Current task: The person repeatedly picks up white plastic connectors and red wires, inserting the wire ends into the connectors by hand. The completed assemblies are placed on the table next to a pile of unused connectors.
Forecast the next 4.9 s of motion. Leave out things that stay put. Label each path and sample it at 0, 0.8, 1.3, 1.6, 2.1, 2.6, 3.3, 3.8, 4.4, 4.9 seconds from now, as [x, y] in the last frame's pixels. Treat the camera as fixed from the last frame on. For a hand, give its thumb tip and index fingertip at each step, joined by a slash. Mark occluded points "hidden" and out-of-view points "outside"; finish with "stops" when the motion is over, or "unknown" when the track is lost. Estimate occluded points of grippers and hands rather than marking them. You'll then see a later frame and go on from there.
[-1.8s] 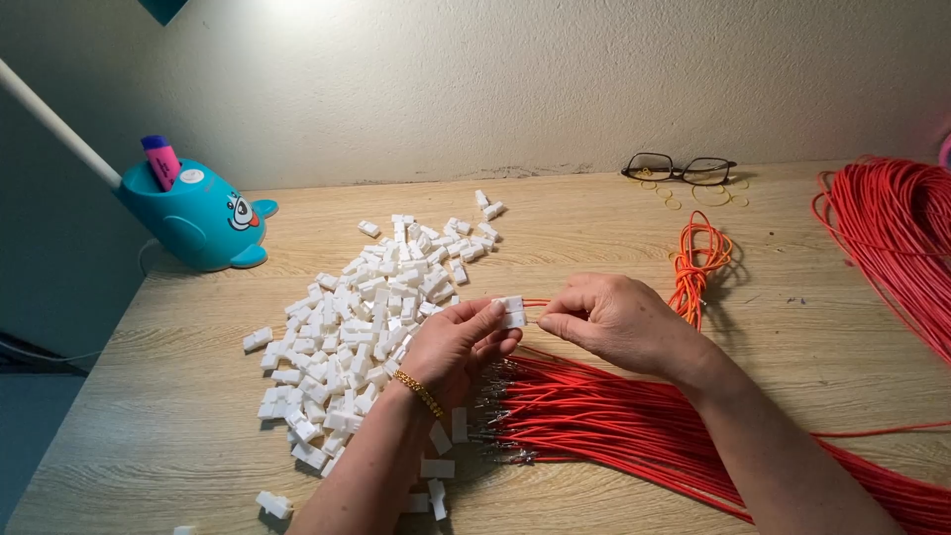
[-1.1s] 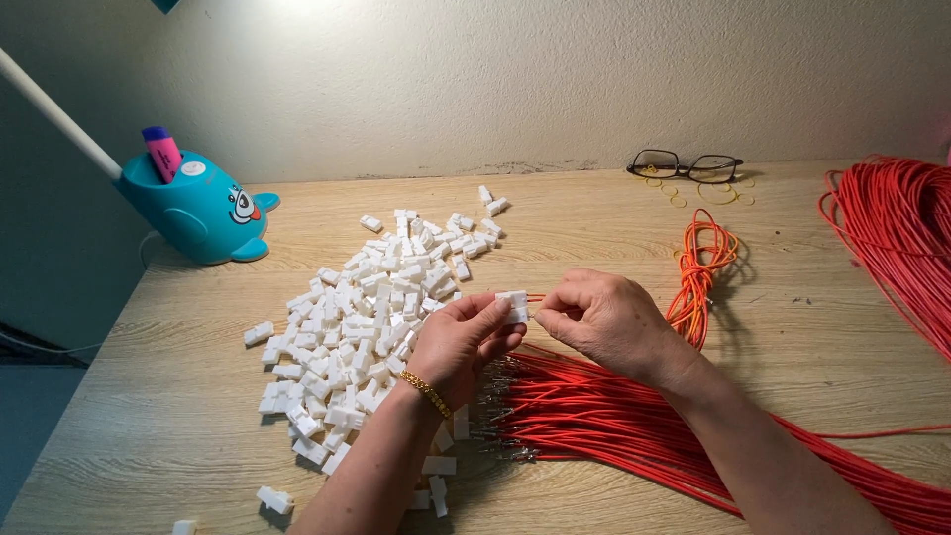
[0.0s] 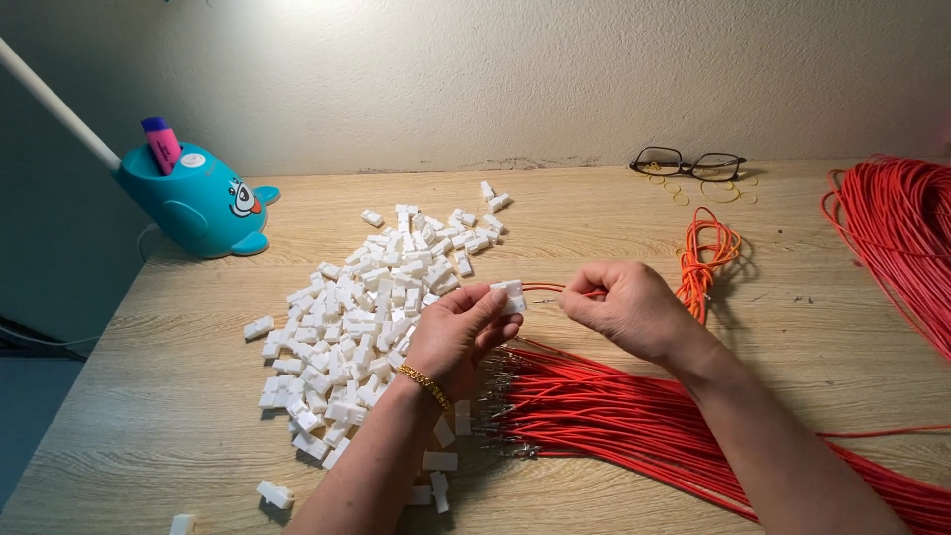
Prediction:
right hand: [562, 308]/[565, 313] [547, 314]/[555, 320] [545, 309]/[552, 317] [547, 312]/[548, 324] [545, 310]/[548, 321] [550, 309]/[553, 318] [538, 315]/[541, 325] [544, 316]/[545, 323] [567, 306]/[571, 312] [550, 317]/[552, 321]

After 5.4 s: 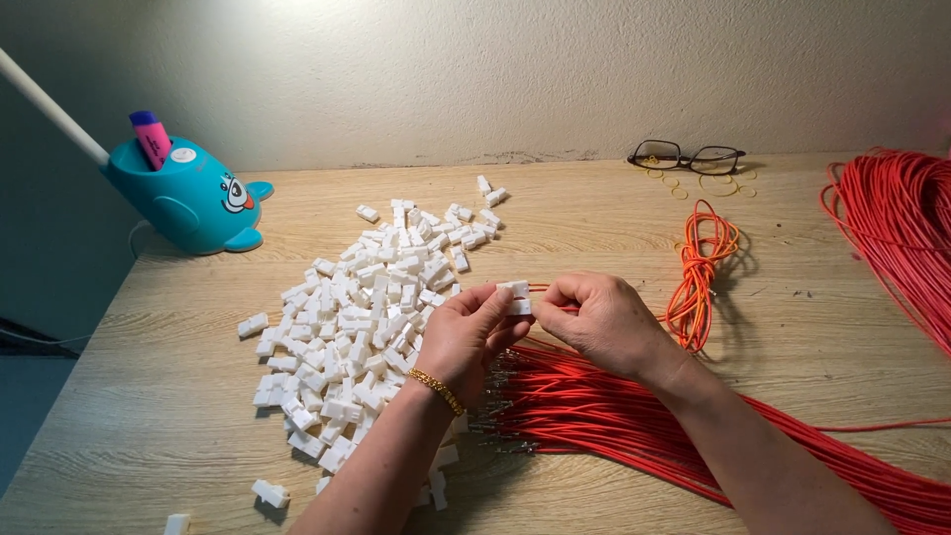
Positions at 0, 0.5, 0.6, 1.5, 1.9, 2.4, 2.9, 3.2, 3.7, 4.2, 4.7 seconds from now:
orange wire bundle with white connector: [698, 269] [695, 265] [693, 265] [697, 259] [728, 250] [756, 211] stops
red wire with white connector: [519, 306] [515, 304] [516, 304] [515, 302] [520, 308] [519, 305] [516, 301] [543, 258] stops
left hand: [511, 287]/[510, 293] [508, 285]/[506, 289] [508, 286]/[508, 291] [505, 282]/[510, 286] [510, 288]/[505, 282] [509, 286]/[513, 293] [510, 297]/[506, 282] [470, 277]/[467, 250] [468, 285]/[474, 262] [470, 346]/[467, 323] outside/[208, 522]
right hand: [539, 312]/[544, 322] [545, 308]/[544, 312] [540, 310]/[540, 315] [557, 288]/[552, 296] [592, 264]/[585, 269] [620, 225]/[616, 206] [593, 316]/[584, 319] [616, 278]/[609, 278] [611, 286]/[599, 276] [532, 343]/[538, 344] [540, 341]/[545, 348]

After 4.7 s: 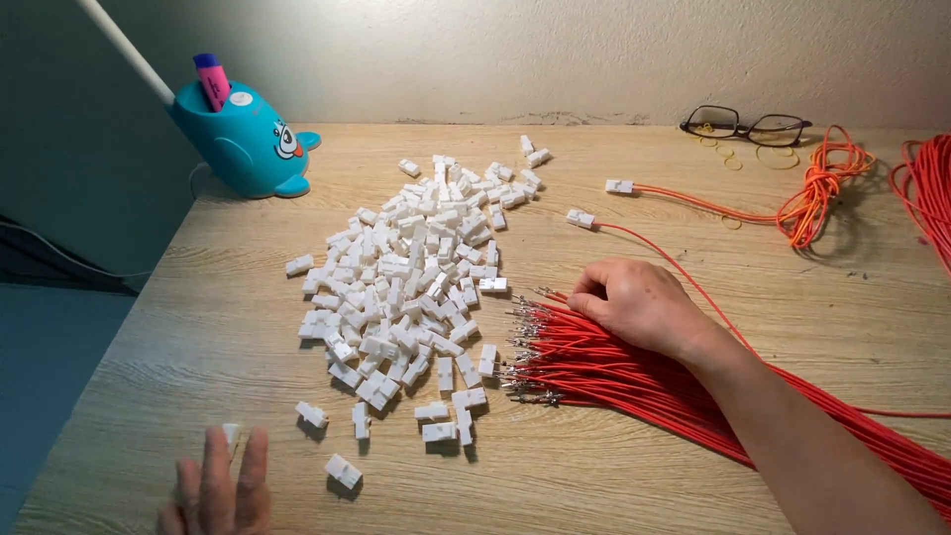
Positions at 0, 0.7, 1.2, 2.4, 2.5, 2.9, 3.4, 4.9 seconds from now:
white plastic connector: [493, 284] [507, 281] [516, 280] [534, 234] [534, 235] [536, 237] [543, 239] [558, 250]
red wire with metal terminal: [565, 299] [584, 278] [591, 270] [603, 249] [602, 251] [599, 257] stops
white plastic connector: [343, 471] [467, 423] stops
left hand: [252, 475]/[258, 433] [464, 400]/[397, 289] [524, 295]/[523, 270] [527, 231]/[531, 219] [519, 227]/[528, 221] [527, 233]/[532, 219] [532, 238]/[538, 223] [544, 239]/[551, 236]
right hand: [574, 299]/[578, 307] [592, 285]/[593, 291] [604, 275]/[596, 282] [613, 248]/[607, 264] [611, 250]/[604, 264] [608, 255]/[607, 279] [607, 255]/[600, 277] [603, 266]/[605, 271]

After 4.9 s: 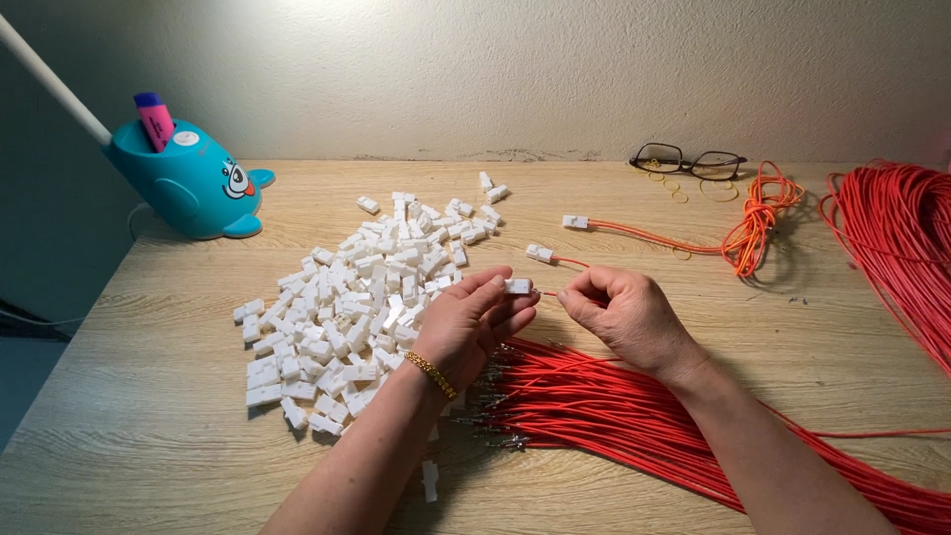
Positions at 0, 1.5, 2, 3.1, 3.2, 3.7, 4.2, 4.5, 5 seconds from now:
white plastic connector: [517, 287] [531, 298] [542, 276] [560, 262] stops
red wire with metal terminal: [554, 294] [549, 303] [563, 284] [581, 287] stops
red wire with metal terminal: hidden hidden hidden [563, 350] [565, 348] [580, 262] [548, 302] [553, 295] [554, 295]
left hand: [503, 276]/[511, 272] [517, 290]/[523, 285] [515, 284]/[514, 272] [452, 297]/[456, 283] [453, 299]/[460, 282] [473, 302]/[472, 299] [519, 276]/[517, 272] [503, 281]/[506, 270] [497, 289]/[505, 268]
right hand: [562, 302]/[564, 306] [554, 308]/[554, 312] [572, 289]/[566, 294] [569, 353]/[586, 362] [570, 356]/[587, 360] [594, 267]/[591, 267] [554, 311]/[550, 308] [558, 297]/[554, 300] [560, 295]/[556, 304]

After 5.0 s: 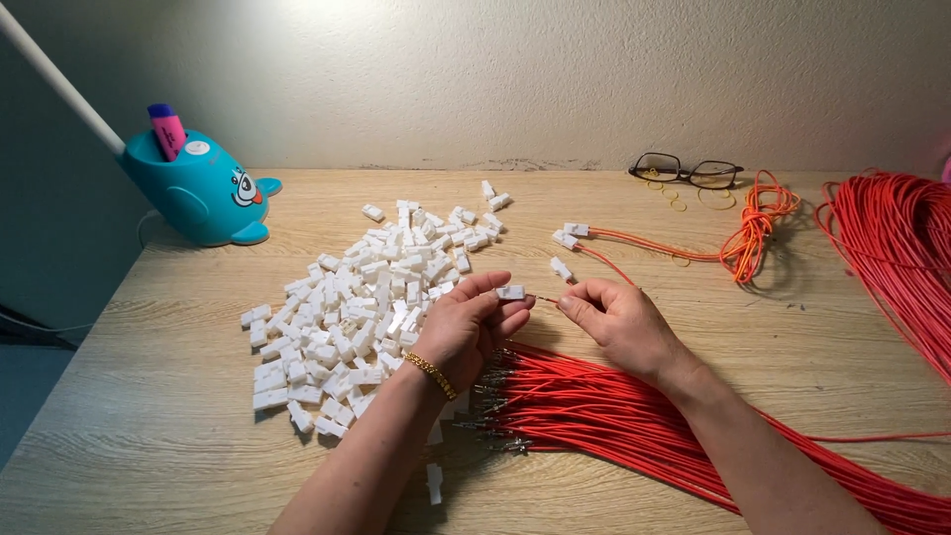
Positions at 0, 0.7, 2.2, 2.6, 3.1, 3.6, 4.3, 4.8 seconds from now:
white plastic connector: [510, 293] [515, 296] [533, 307] [532, 303] stops
black-framed eyeglasses: [685, 171] [685, 171] [685, 171] [685, 171] [681, 166] [671, 169] [639, 502] outside
left hand: [500, 295]/[507, 275] [507, 296]/[514, 282] [524, 303]/[529, 291] [522, 298]/[528, 284] [530, 284]/[540, 278] [528, 290]/[538, 276] [554, 446]/[603, 409] outside
right hand: [562, 301]/[558, 310] [567, 306]/[568, 312] [555, 314]/[559, 320] [563, 310]/[557, 317] [685, 166]/[686, 148] [666, 174]/[667, 169] [634, 407]/[612, 425] outside/[602, 501]

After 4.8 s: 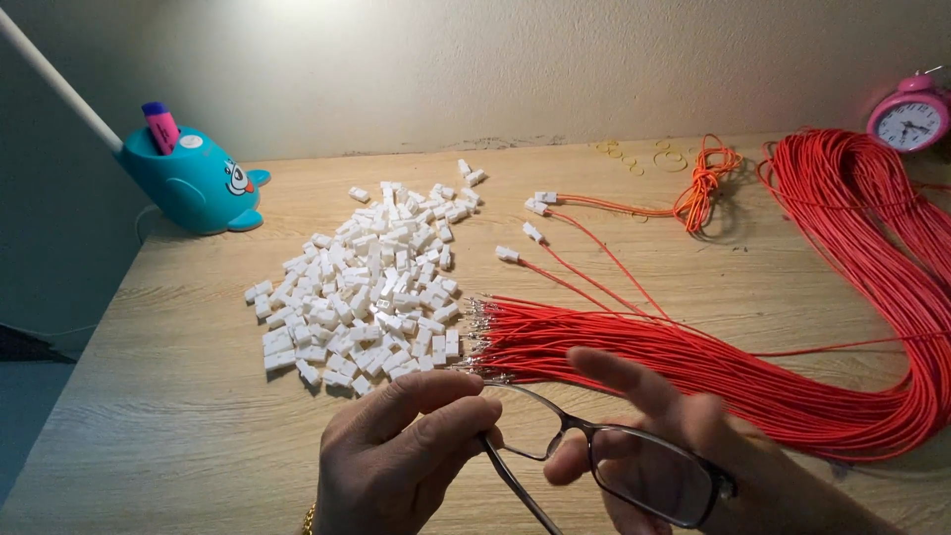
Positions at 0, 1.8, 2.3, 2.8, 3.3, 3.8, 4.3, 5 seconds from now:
white plastic connector: [533, 232] [533, 232] [533, 232] [533, 232] [534, 231] [540, 195] [534, 189] [534, 189]
red wire with metal terminal: [556, 256] [556, 256] [556, 256] [556, 256] [549, 245] [561, 202] [552, 196] [552, 196]
white plastic connector: [508, 254] [508, 254] [508, 254] [508, 254] [524, 235] [534, 202] [521, 197] [522, 197]
red wire with metal terminal: [538, 269] [538, 269] [538, 269] [538, 269] [548, 253] [560, 208] [542, 203] [548, 206]
right hand: [658, 409]/[564, 365] [743, 395]/[726, 387] unknown

